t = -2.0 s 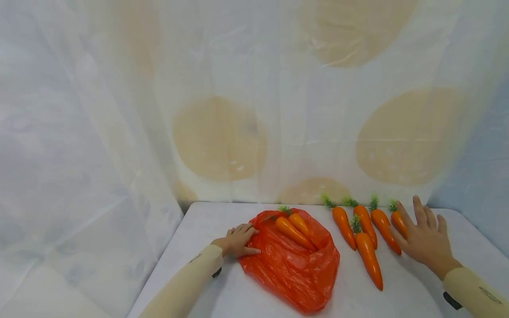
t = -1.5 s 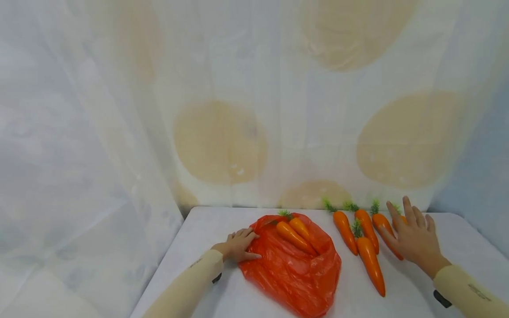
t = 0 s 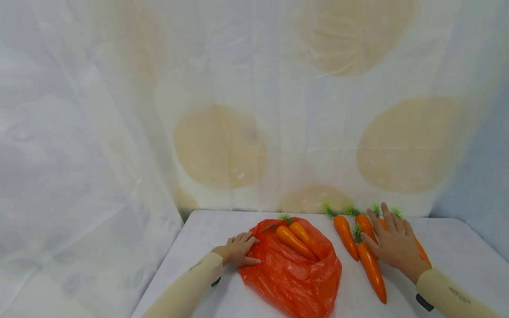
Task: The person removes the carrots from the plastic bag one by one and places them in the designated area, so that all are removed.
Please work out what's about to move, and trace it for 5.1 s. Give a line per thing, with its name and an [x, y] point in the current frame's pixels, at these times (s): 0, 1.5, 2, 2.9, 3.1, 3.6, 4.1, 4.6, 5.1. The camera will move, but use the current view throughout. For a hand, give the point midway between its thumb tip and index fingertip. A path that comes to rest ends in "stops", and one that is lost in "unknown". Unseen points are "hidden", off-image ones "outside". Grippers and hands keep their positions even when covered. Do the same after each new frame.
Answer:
orange toy carrot with dark green top: [293, 241] [293, 241] [293, 241] [293, 241] [293, 241] [293, 241] [277, 232] [276, 242] [274, 243]
right hand: [366, 221] [337, 216] [313, 215] [289, 227] [284, 233] [278, 243] [273, 244] stops

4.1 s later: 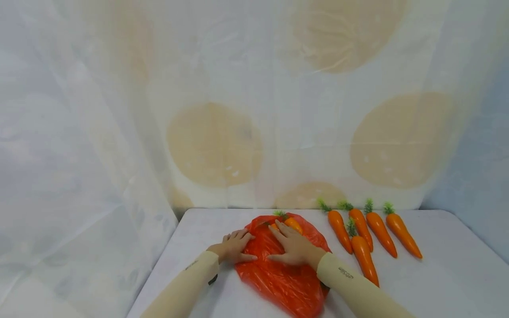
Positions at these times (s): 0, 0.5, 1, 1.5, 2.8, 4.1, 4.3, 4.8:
orange toy carrot with dark green top: [274, 231] [273, 240] [270, 241] [272, 241] [280, 236] [304, 216] [311, 214] [328, 211]
right hand: [269, 241] [272, 243] [271, 243] [269, 242] [275, 235] [300, 215] [308, 214] [324, 207]

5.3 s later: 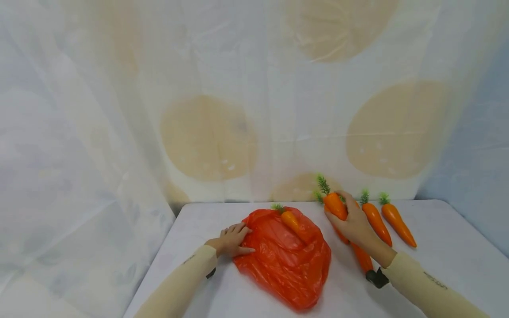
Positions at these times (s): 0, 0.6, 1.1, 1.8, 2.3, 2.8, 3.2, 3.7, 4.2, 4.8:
orange toy carrot with dark green top: [336, 208] [357, 203] [371, 216] [372, 225] [373, 230] [374, 238] [375, 240] [376, 243] [377, 257] [377, 257]
right hand: [332, 200] [358, 197] [372, 210] [373, 217] [376, 221] [381, 233] [384, 238] [383, 243] [379, 226] [392, 210]

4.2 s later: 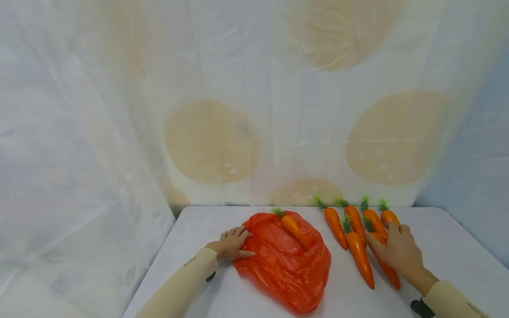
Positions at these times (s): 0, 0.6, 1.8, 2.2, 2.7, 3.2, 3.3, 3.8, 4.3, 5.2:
orange toy carrot with light green top: [293, 228] [293, 228] [293, 228] [293, 228] [293, 228] [293, 228] [293, 228] [293, 228] [293, 228] [281, 229]
right hand: [378, 231] [391, 215] [361, 216] [346, 212] [327, 211] [309, 212] [306, 212] [290, 220] [277, 230] [280, 228]

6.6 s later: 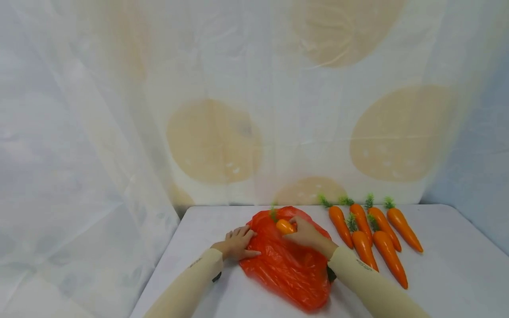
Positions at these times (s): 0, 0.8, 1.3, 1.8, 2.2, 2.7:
orange toy carrot with light green top: [286, 228] [281, 233] [280, 222] [293, 205] [312, 196] hidden
right hand: [286, 230] [277, 233] [276, 220] [288, 203] [306, 192] unknown

